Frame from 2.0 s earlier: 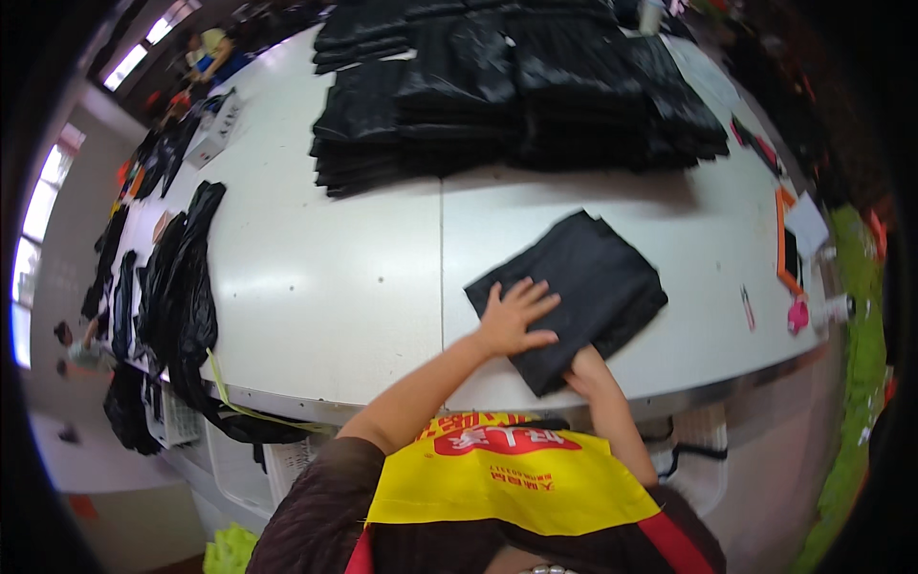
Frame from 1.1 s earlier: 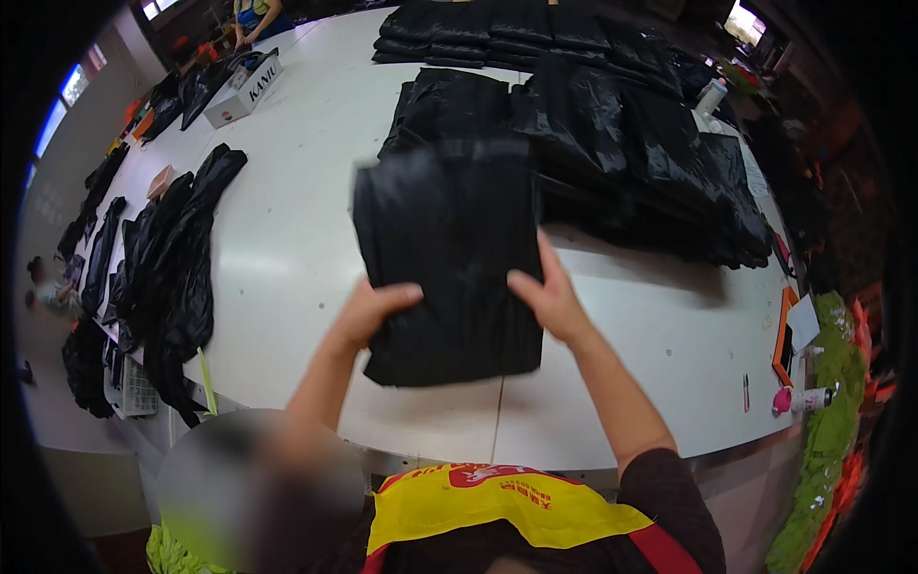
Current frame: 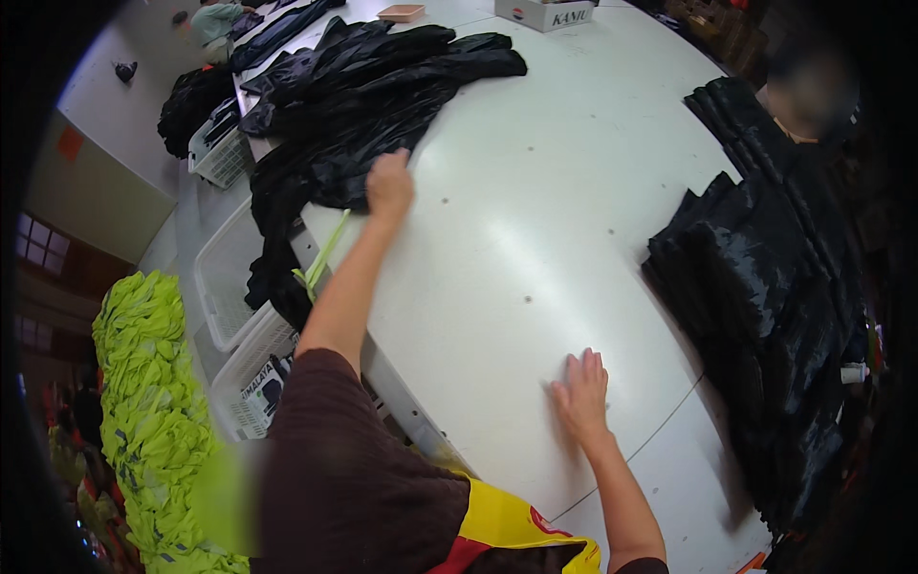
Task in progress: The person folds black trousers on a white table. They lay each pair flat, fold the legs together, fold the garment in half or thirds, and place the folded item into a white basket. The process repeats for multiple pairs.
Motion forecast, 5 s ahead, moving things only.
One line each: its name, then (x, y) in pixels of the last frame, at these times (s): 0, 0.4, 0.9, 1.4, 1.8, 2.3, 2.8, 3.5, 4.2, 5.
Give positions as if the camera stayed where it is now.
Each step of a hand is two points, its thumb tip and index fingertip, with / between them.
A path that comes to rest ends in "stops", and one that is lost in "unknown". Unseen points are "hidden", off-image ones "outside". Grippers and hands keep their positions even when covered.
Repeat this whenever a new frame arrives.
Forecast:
black trousers with white label: (351, 158) (343, 168) (426, 277) (539, 424) (505, 457) (481, 560) outside outside outside outside
heap of loose black trousers: (359, 86) (359, 86) (340, 154) (377, 114) (349, 147) stops
neon green and black strap: (323, 255) (323, 255) (323, 255) (323, 255) (390, 312) (320, 315) (337, 360) stops
left hand: (408, 175)/(404, 153) (369, 163)/(363, 170) (466, 344)/(463, 330) (388, 177)/(390, 156) (435, 289)/(446, 258) (309, 390)/(317, 350) outside outside outside (297, 559)/(277, 540)
right hand: (556, 383)/(574, 354) (535, 374)/(554, 347) (541, 322)/(568, 317) (620, 519)/(641, 451) (616, 535)/(643, 489) outside outside outside outside outside

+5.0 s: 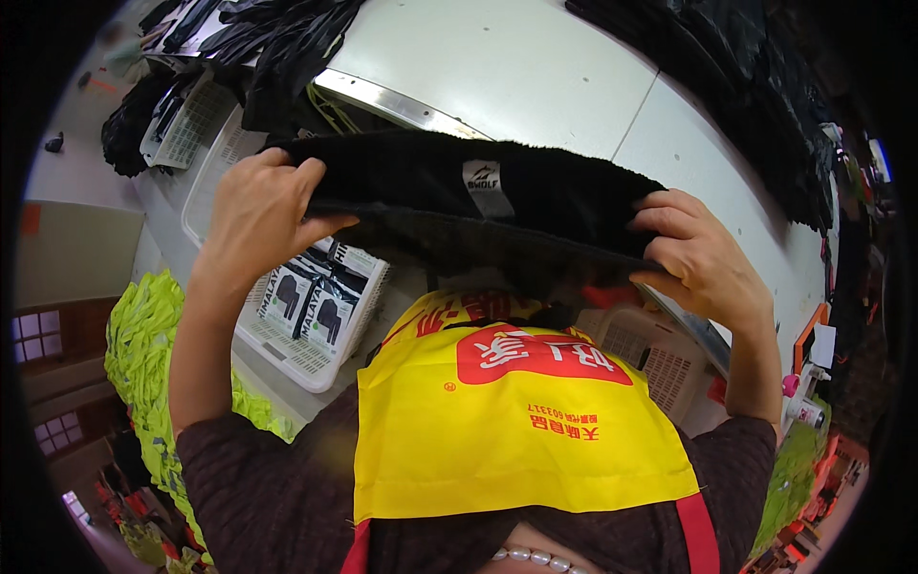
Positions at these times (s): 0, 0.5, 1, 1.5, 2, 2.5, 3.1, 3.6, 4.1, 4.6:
black trousers with white label: (480, 215) (485, 198) (465, 179) (399, 132) (409, 107) (557, 132) (575, 162) (505, 80) outside (597, 127)
left hand: (330, 221)/(305, 179) (280, 151)/(256, 91) (240, 141)/(234, 141) outside (333, 126)/(344, 139) (443, 169)/(475, 187) (411, 193)/(421, 203) (299, 142)/(304, 147) unknown
right hand: (640, 275)/(662, 265) (701, 218)/(728, 209) (721, 187)/(753, 154) (409, 19)/outside (541, 7)/outside (666, 52)/outside (738, 141)/(721, 75) outside unknown

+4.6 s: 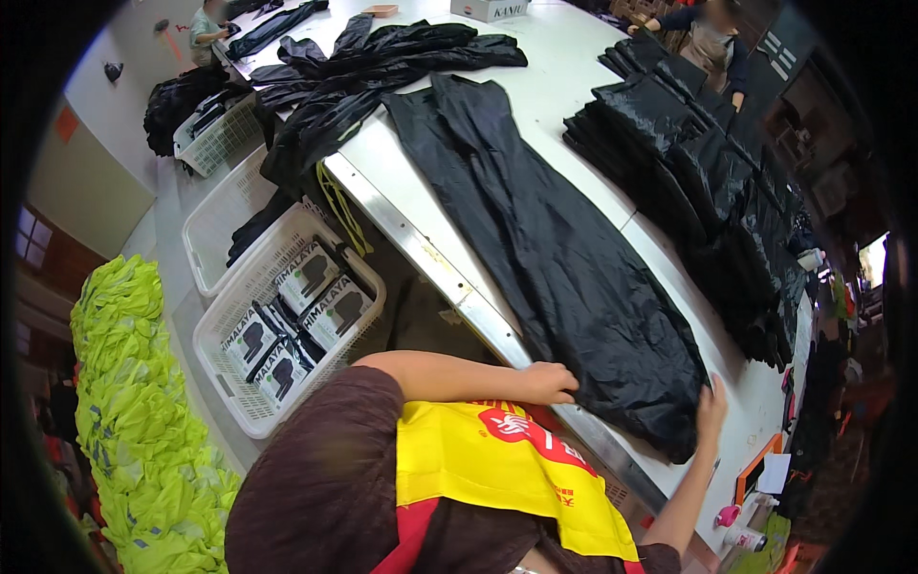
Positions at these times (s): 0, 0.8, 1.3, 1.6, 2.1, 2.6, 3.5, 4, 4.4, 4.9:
black trousers with white label: (559, 265) (581, 243) (571, 250) (563, 201) (554, 226) (536, 248) (522, 233) (556, 263) (575, 289) (597, 270)
left hand: (571, 404)/(570, 394) (439, 135)/(436, 137) (550, 114)/(535, 113) (549, 23)/(551, 26) (425, 137)/(417, 139) (399, 156)/(398, 171) (458, 123)/(460, 131) (452, 120)/(438, 124) (390, 151)/(376, 153) (469, 163)/(468, 147)
right hand: (704, 394)/(710, 377) (616, 409)/(631, 394) (618, 420)/(631, 403) (617, 431)/(634, 407) (619, 435)/(630, 401) (633, 454)/(650, 425) (588, 311)/(608, 296) (584, 294)/(605, 281) (606, 377)/(632, 395) (608, 371)/(621, 358)

